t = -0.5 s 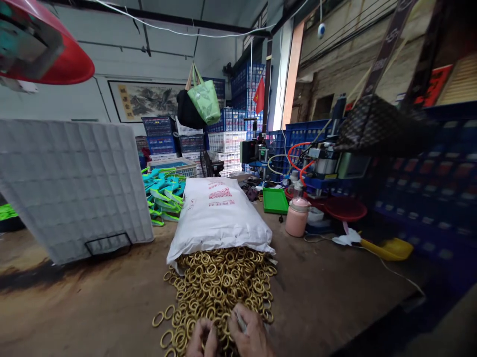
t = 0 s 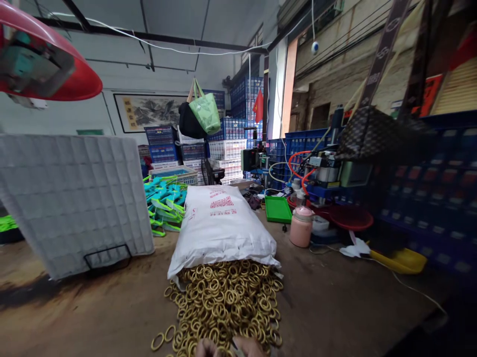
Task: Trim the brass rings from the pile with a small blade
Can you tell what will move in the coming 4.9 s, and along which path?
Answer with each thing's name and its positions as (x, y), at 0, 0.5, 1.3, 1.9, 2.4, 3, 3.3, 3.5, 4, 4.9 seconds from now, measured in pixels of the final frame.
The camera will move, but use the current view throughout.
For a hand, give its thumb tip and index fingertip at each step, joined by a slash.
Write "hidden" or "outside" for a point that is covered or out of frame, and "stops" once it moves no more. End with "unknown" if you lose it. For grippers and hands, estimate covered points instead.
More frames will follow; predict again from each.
small blade with white handle: (246, 343) (246, 344) (248, 342) (243, 349) (243, 327) (248, 345) (248, 343) (245, 350) outside outside
handful of brass rings: hidden (224, 345) (225, 349) (226, 345) (218, 340) outside outside outside outside outside

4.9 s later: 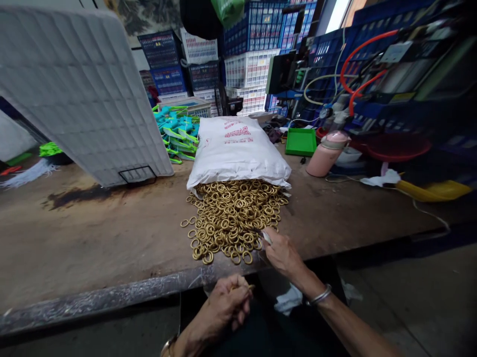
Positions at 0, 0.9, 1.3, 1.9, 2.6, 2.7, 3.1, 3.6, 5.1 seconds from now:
small blade with white handle: (265, 237) (254, 257) (248, 281) (255, 268) (249, 279) (245, 279) (244, 279) (244, 279) (240, 266)
handful of brass rings: hidden hidden hidden (241, 282) (238, 274) (237, 275) (235, 277) (234, 277) (226, 266)
left hand: (249, 285)/(248, 295) (247, 285)/(246, 287) (241, 285)/(244, 294) (242, 283)/(244, 293) (237, 277)/(240, 285) (238, 276)/(239, 285) (237, 276)/(238, 287) (236, 278)/(236, 288) (226, 262)/(229, 264)
right hand: (266, 241)/(261, 242) (257, 259)/(256, 257) (254, 283)/(248, 280) (243, 271)/(248, 289) (248, 279)/(246, 286) (249, 283)/(244, 286) (251, 282)/(245, 284) (253, 282)/(246, 282) (241, 265)/(236, 264)

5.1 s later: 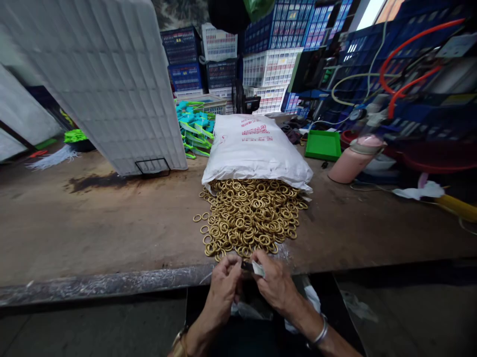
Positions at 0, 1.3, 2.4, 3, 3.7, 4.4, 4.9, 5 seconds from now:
small blade with white handle: (255, 268) (252, 270) (244, 261) (263, 256) (259, 246) (256, 256) (248, 259) (249, 260)
handful of brass rings: (241, 266) (243, 266) (227, 289) (241, 259) stops
left hand: (242, 262)/(244, 265) (245, 263)/(245, 273) (233, 268)/(237, 265) (245, 255)/(243, 253) (244, 252)/(243, 258) (243, 252)/(243, 261) stops
right hand: (256, 267)/(251, 265) (260, 276)/(250, 273) (256, 266)/(248, 259) (250, 256)/(253, 264) (248, 248)/(252, 259) (253, 256)/(250, 261) (259, 269)/(248, 263) (259, 271)/(248, 263)

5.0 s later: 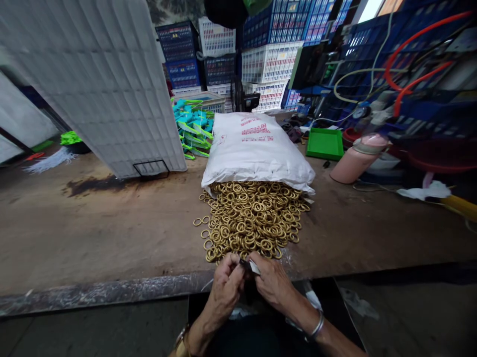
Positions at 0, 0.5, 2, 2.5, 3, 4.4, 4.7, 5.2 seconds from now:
small blade with white handle: (250, 266) (250, 262) (259, 255) (258, 251) (257, 259) (271, 247) (272, 247) (271, 267)
handful of brass rings: (243, 263) (227, 294) (242, 260) (244, 266) (243, 264) (239, 303) (241, 296) (247, 272)
left hand: (244, 263)/(242, 270) (231, 270)/(239, 281) (240, 255)/(239, 257) (243, 264)/(251, 259) (246, 263)/(247, 274) (246, 276)/(251, 284) (246, 269)/(248, 276) (248, 259)/(247, 265)
right hand: (262, 277)/(250, 269) (259, 268)/(250, 261) (247, 256)/(251, 265) (247, 259)/(250, 266) (244, 255)/(248, 266) (274, 248)/(271, 244) (277, 249)/(270, 246) (263, 263)/(261, 265)

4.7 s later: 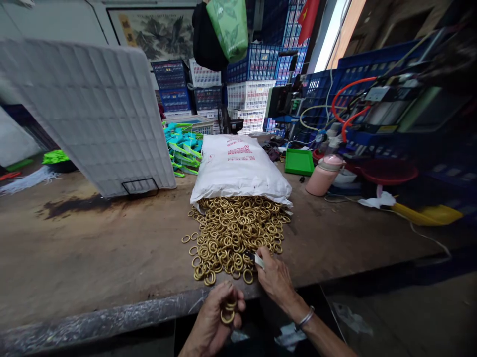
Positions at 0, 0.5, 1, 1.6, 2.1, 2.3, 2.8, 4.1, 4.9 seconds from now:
small blade with white handle: (258, 260) (257, 278) (257, 269) (265, 264) (263, 268) (263, 270) (259, 282) (251, 276) (260, 277)
handful of brass rings: (228, 310) (234, 285) (235, 271) (236, 250) (250, 280) (250, 281) (250, 280) (225, 304) (232, 290)
left hand: (233, 282)/(235, 290) (235, 271)/(234, 278) (237, 262)/(234, 262) (240, 245)/(240, 244) (254, 273)/(250, 281) (253, 277)/(252, 286) (248, 275)/(247, 283) (229, 281)/(229, 285) (245, 281)/(246, 289)
right hand: (263, 261)/(257, 258) (249, 274)/(247, 277) (247, 269)/(249, 276) (254, 260)/(254, 264) (252, 267)/(256, 275) (252, 268)/(256, 278) (260, 283)/(254, 284) (255, 279)/(253, 273) (247, 274)/(248, 277)

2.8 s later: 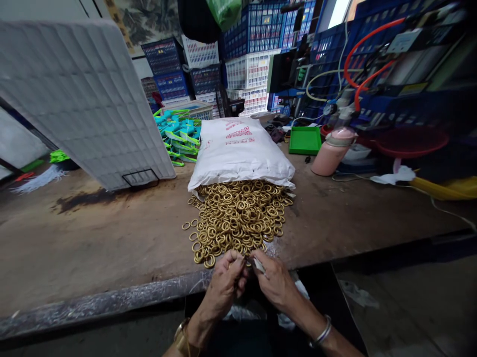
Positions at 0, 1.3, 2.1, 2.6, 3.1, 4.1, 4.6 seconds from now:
small blade with white handle: (257, 264) (249, 259) (256, 259) (253, 260) (247, 268) (238, 246) (252, 241)
handful of brass rings: (246, 263) (222, 285) (228, 272) (238, 267) (238, 265) (220, 293) (233, 259)
left hand: (243, 258)/(244, 265) (226, 264)/(226, 267) (241, 264)/(243, 270) (239, 265)/(241, 276) (240, 264)/(240, 273) (226, 270)/(229, 272) (233, 251)/(234, 254)
right hand: (258, 265)/(251, 266) (254, 261)/(252, 255) (243, 257)/(245, 260) (242, 257)/(245, 267) (253, 272)/(247, 273) (245, 249)/(243, 245) (245, 239)/(247, 245)

